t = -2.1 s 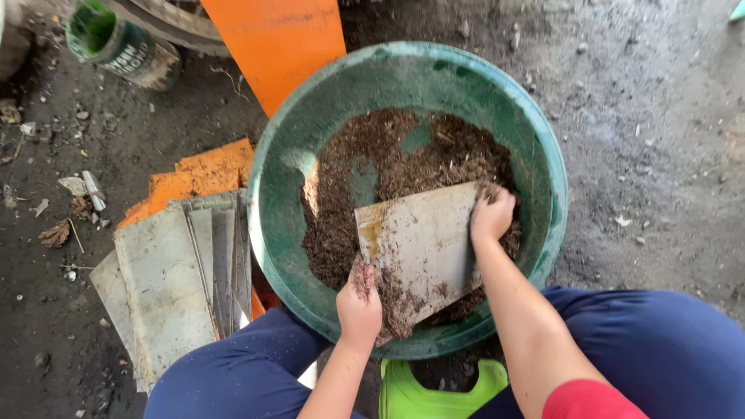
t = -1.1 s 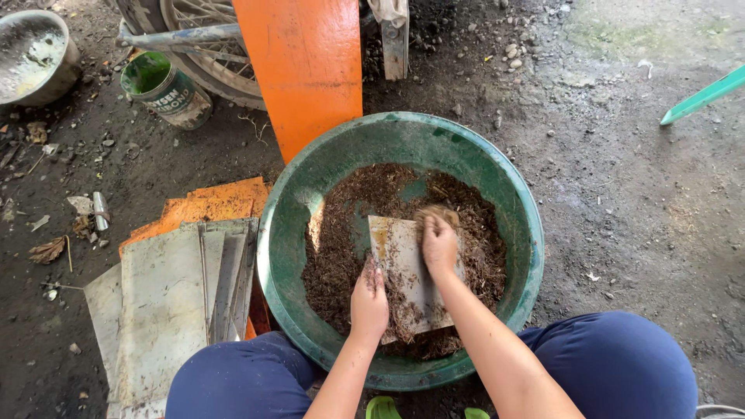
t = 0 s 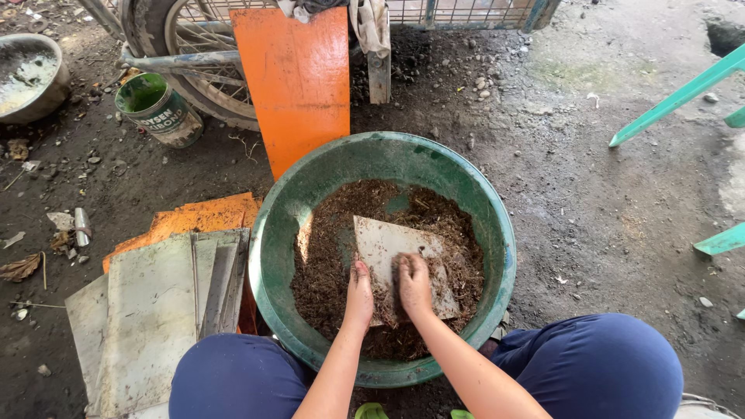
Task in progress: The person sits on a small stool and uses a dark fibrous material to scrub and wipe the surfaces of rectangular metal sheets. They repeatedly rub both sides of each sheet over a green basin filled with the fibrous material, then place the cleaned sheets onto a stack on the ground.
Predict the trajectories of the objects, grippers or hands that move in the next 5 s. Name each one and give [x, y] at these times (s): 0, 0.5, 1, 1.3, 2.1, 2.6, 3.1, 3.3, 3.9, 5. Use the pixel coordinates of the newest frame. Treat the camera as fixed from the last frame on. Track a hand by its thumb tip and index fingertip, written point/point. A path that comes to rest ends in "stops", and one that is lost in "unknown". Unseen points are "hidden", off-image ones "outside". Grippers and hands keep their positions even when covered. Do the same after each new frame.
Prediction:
rectangular gray metal sheet: [404, 268] [401, 272] [398, 273] [395, 277] [391, 277] [380, 284] stops
clump of dark brown fibers: [407, 268] [391, 297] [389, 291] [401, 296] [453, 295] [452, 301] [394, 281] [371, 280] [426, 292] [416, 295]
left hand: [357, 259]/[358, 251] [340, 268]/[357, 262] [341, 266]/[352, 264] [343, 269]/[347, 268] [363, 284]/[365, 284] [349, 287]/[347, 284] [353, 277]/[341, 272] [353, 276]/[340, 268] [360, 274]/[340, 269] [353, 274]/[341, 270]
right hand: [403, 260]/[401, 255] [383, 294]/[377, 277] [385, 285]/[387, 276] [392, 293]/[390, 281] [438, 283]/[447, 272] [436, 310]/[440, 292] [388, 282]/[394, 261] [361, 280]/[367, 256] [413, 283]/[419, 278] [401, 284]/[416, 279]

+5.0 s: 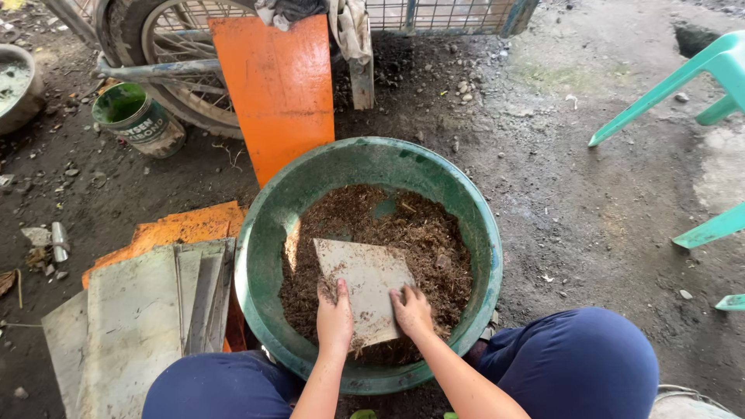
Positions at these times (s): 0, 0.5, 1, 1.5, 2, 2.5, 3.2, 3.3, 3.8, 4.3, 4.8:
clump of dark brown fibers: [406, 299] [408, 295] [368, 289] [419, 296] [384, 285] [359, 279] [350, 245] [352, 242] [410, 283] [372, 311] [379, 292]
left hand: [341, 280]/[329, 276] [342, 281]/[323, 283] [341, 277]/[336, 275] [344, 278]/[345, 275] [348, 278]/[348, 276] [327, 279]/[336, 270] [356, 285]/[357, 281] [356, 285]/[356, 280] [355, 282]/[365, 285] [337, 280]/[354, 273] [352, 290]/[349, 279]
right hand: [391, 288]/[405, 282] [395, 289]/[400, 279] [357, 286]/[369, 264] [408, 286]/[417, 274] [377, 281]/[376, 268] [354, 281]/[353, 263] [342, 237]/[340, 215] [343, 235]/[334, 219] [404, 273]/[405, 262] [368, 310]/[362, 288] [372, 282]/[373, 263]

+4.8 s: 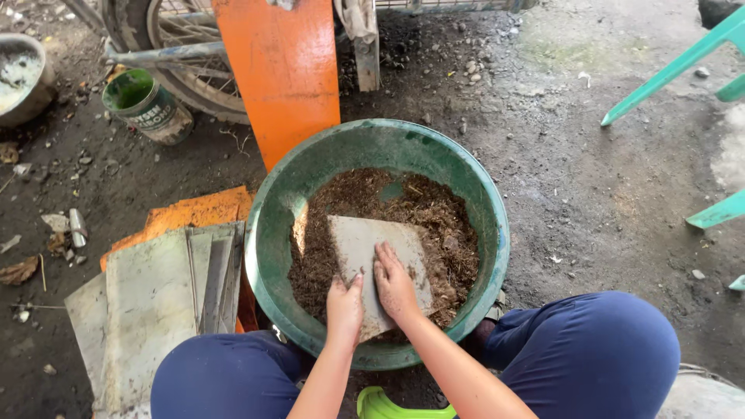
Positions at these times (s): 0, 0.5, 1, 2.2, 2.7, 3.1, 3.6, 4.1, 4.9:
rectangular gray metal sheet: [380, 274] [351, 275] [315, 262] [315, 266] [347, 251] [376, 237] [357, 256] [356, 247] [371, 239]
clump of dark brown fibers: [387, 274] hidden hidden hidden hidden hidden hidden [424, 309] [366, 199]
left hand: [360, 271]/[357, 261] [311, 288]/[306, 279] [279, 288]/[285, 287] [273, 264]/[272, 264] [345, 264]/[325, 244] [333, 243]/[280, 205] [305, 244]/[296, 235] [317, 249]/[309, 236] [352, 243]/[350, 231]
right hand: [380, 264]/[380, 246] [386, 216]/[388, 199] [395, 243]/[392, 250] [381, 297]/[365, 252] [381, 283]/[358, 253] [401, 250]/[404, 238] [405, 286]/[406, 267] [416, 331]/[401, 311] [351, 205]/[363, 204]

